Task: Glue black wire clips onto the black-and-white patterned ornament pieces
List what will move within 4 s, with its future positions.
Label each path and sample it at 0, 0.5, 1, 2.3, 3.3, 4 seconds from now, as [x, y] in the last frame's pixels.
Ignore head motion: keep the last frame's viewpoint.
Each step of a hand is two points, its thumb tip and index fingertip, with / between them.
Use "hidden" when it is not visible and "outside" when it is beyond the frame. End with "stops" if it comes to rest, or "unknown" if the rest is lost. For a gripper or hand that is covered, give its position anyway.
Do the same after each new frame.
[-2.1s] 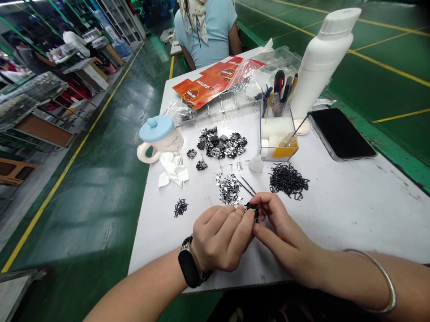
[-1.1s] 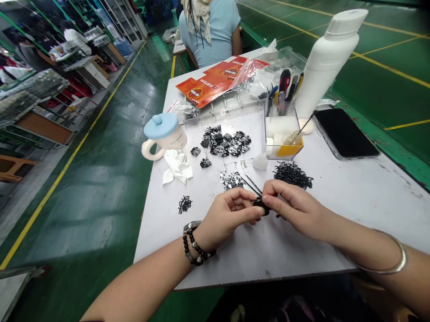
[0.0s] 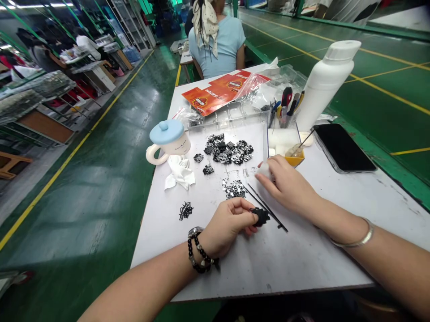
small white glue bottle: [265, 170] [297, 165] [314, 176] [301, 191] [304, 199] [302, 198]
right hand: [259, 174]/[262, 171] [295, 159]/[302, 170] [307, 175]/[310, 176] [287, 197]/[293, 198] [292, 210]/[294, 206] [290, 205]/[295, 204]

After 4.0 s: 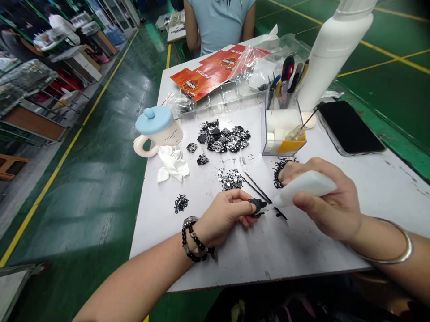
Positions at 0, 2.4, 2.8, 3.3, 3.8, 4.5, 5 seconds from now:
small white glue bottle: [304, 188] [255, 163] stops
thin black applicator stick: [306, 123] [286, 185] [286, 190] [291, 153] [295, 123] stops
right hand: [289, 195]/[295, 194] [301, 179]/[352, 164] [300, 183]/[343, 166] unknown

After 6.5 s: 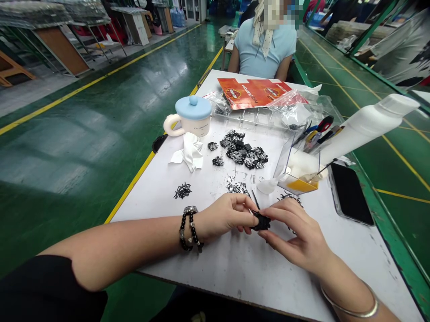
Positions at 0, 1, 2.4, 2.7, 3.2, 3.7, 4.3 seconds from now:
black-and-white ornament piece: [262, 221] [262, 223] [269, 235] [270, 231] [270, 225] [361, 234] outside
left hand: [261, 224]/[257, 215] [261, 229]/[259, 216] [269, 248]/[275, 227] [270, 242]/[267, 229] [269, 236]/[262, 229] [264, 232]/[260, 228] [252, 223]/[257, 226]
right hand: [264, 229]/[262, 215] [266, 229]/[263, 217] [276, 240]/[272, 227] [277, 236]/[272, 218] [274, 225]/[265, 220] [400, 238]/[318, 207] [266, 187]/[268, 178]

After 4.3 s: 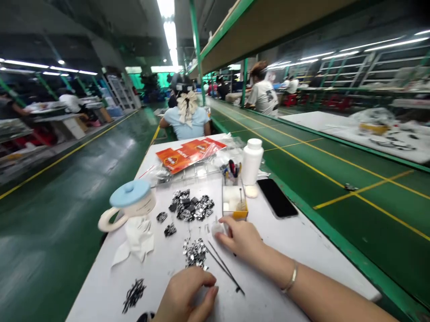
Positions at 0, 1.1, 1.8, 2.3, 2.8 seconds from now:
small white glue bottle: [218, 229] [195, 246] [207, 241] [208, 243] [214, 238]
crumpled white tissue: [136, 240] [138, 217] [185, 236] [182, 237] [140, 223]
left hand: [212, 286]/[216, 286] [139, 212]/[137, 212] [177, 220]/[178, 214] [176, 218]/[179, 212] [122, 208]/[136, 202]
right hand: [220, 234]/[221, 223] [189, 251]/[198, 245] [203, 243]/[217, 244] [200, 245]/[213, 246] [205, 245]/[219, 248]

